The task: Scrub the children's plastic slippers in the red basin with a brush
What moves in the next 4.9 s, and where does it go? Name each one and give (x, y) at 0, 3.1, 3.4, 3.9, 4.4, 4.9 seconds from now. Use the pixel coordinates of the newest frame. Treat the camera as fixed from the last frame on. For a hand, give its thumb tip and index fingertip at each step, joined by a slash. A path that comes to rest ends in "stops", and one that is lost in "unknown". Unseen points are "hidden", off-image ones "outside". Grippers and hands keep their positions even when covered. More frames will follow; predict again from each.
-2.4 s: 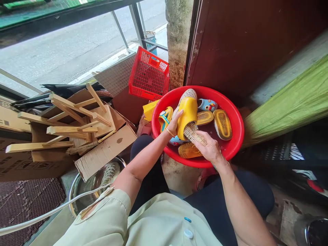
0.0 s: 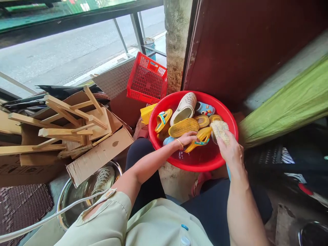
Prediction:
scrub brush with blue handle: (222, 137) (230, 145) (230, 145) (205, 148) (209, 141) (215, 133)
yellow sandal with teal strap: (199, 139) (165, 119) stops
yellow sandal with blue insole: (216, 120) (222, 127) (225, 126) (197, 128) (190, 134) (190, 129)
left hand: (199, 139)/(199, 136) (221, 135)/(219, 136) (216, 132)/(214, 132) (191, 146)/(192, 137) (188, 127)/(190, 126) (186, 122)/(188, 124)
right hand: (218, 138)/(225, 130) (228, 138)/(229, 136) (228, 137)/(230, 134) (201, 136)/(203, 132) unknown

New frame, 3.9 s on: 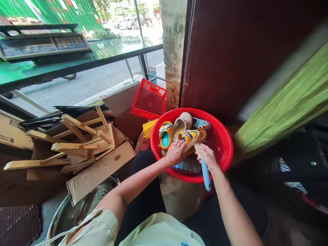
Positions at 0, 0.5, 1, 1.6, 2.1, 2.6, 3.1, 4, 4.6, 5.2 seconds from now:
scrub brush with blue handle: (202, 159) (206, 151) (210, 143) (209, 146) (204, 145) (217, 152) (218, 151) (217, 142) (210, 143) (213, 139)
yellow sandal with blue insole: (193, 139) (188, 146) (188, 141) (185, 142) (182, 142) (180, 131) (172, 137) stops
yellow sandal with blue insole: (203, 131) (203, 131) (203, 131) (203, 131) (203, 131) (203, 131) (203, 131) (201, 134) (187, 144) (188, 139)
left hand: (189, 156)/(190, 148) (186, 139)/(188, 138) (184, 134)/(186, 136) (194, 151)/(198, 150) (194, 151)/(196, 151) (178, 131)/(175, 134) (204, 147)/(205, 141) (197, 146)/(198, 136) (186, 148)/(188, 145) (186, 142)/(189, 140)

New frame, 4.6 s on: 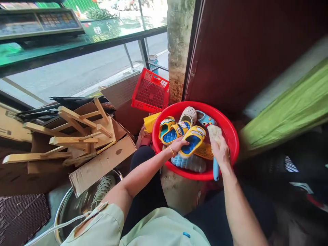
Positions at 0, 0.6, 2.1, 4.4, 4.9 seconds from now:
scrub brush with blue handle: (215, 140) (219, 136) (226, 153) (222, 140) (211, 154)
yellow clog: (204, 150) (204, 150) (212, 149) (198, 134) (176, 124)
yellow sandal with blue insole: (192, 141) (194, 136) (214, 159) stops
left hand: (190, 145)/(192, 141) (190, 138)/(193, 136) (204, 160)/(208, 149) (188, 133)/(191, 131) (171, 125)/(170, 117)
right hand: (213, 141)/(218, 135) (216, 143)/(220, 134) (223, 153)/(224, 145) (220, 142)/(224, 135) (209, 156)/(210, 146)

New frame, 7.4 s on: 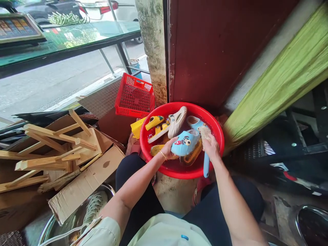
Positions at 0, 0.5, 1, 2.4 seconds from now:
scrub brush with blue handle: hidden (192, 137) (205, 134) (216, 134)
light blue clog: (185, 143) (183, 138) (183, 138) (170, 129)
left hand: (178, 137)/(182, 138) (179, 145)/(177, 136) (180, 144)/(179, 134) (167, 127)/(165, 123)

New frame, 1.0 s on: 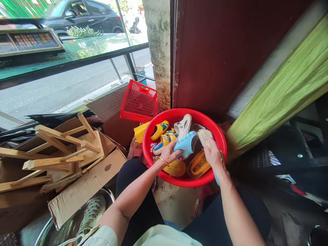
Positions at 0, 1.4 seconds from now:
scrub brush with blue handle: (207, 141) (218, 142)
light blue clog: (186, 145) (173, 135)
left hand: (182, 151)/(181, 141) (170, 133)/(167, 129)
right hand: (204, 148)/(207, 140) (214, 146)/(219, 139)

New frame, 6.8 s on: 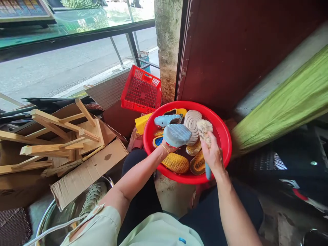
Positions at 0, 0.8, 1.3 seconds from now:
scrub brush with blue handle: (206, 135) (202, 140) (174, 147)
light blue clog: (177, 135) (185, 134) (180, 130)
right hand: (203, 143)/(208, 132) (192, 150)/(204, 136) (180, 161)/(176, 148)

